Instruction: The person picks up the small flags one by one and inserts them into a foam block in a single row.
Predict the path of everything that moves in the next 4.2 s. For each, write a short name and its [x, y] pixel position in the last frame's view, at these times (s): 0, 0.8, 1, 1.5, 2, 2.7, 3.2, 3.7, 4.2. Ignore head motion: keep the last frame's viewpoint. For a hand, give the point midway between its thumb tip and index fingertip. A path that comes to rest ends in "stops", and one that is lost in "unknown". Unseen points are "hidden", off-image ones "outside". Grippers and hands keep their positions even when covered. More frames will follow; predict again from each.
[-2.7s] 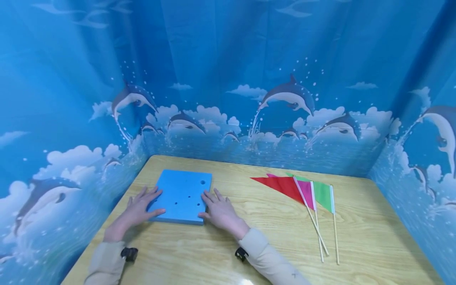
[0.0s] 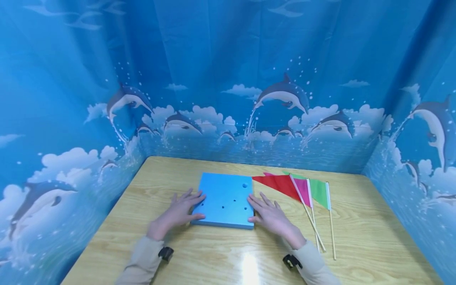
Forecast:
blue foam block: [224, 200] [245, 204] [250, 205] [253, 208] stops
red flag on a stick: [286, 185] [286, 185] [286, 185] [286, 185] [286, 185] [286, 185] [286, 185] [286, 184] [283, 173]
left hand: [204, 206] [226, 211] [229, 212] [232, 215] unknown
right hand: [247, 209] [269, 214] [272, 215] [277, 219] [277, 219] [305, 196] [305, 208] [306, 209] [301, 200]

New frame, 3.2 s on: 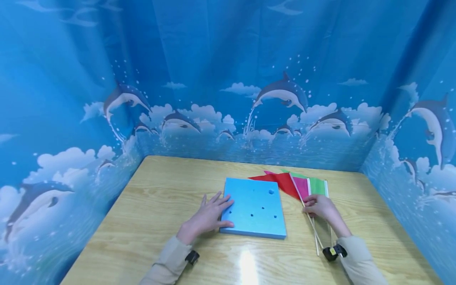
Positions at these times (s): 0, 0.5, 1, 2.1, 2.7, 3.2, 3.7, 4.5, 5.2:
red flag on a stick: [286, 184] [287, 183] [284, 172] [263, 152] [237, 147] [234, 153] [228, 158] stops
right hand: [304, 206] [305, 207] [300, 198] [266, 179] [236, 174] [233, 179] [230, 184] stops

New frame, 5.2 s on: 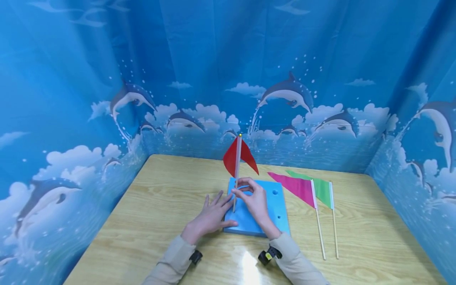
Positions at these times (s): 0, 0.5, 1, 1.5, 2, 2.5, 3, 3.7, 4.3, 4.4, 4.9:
pink flag on a stick: [304, 190] [304, 190] [304, 190] [304, 190] [304, 190] [301, 190] [306, 184] [313, 166] [302, 159] [297, 157] [275, 149]
right hand: [234, 185] [249, 182] [292, 179] [317, 193] [319, 209] [317, 218] [320, 211] [313, 194] [300, 187] [295, 185] [270, 179]

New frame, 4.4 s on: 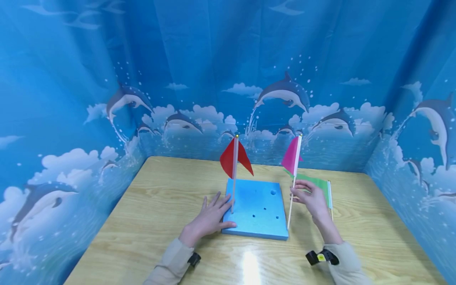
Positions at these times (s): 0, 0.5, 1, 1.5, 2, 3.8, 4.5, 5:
pink flag on a stick: [291, 157] [270, 149] [258, 154] [253, 160] stops
right hand: [293, 185] [267, 179] [257, 183] [254, 187] [254, 190] [255, 189] [304, 186] [332, 202]

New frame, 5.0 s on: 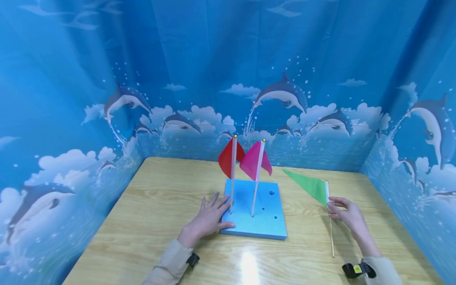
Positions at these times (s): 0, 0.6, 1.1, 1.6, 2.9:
green flag on a stick: [318, 190] [315, 189] [317, 186] [320, 170] [279, 156]
right hand: [330, 202] [330, 216] [332, 211] [320, 196] [280, 183]

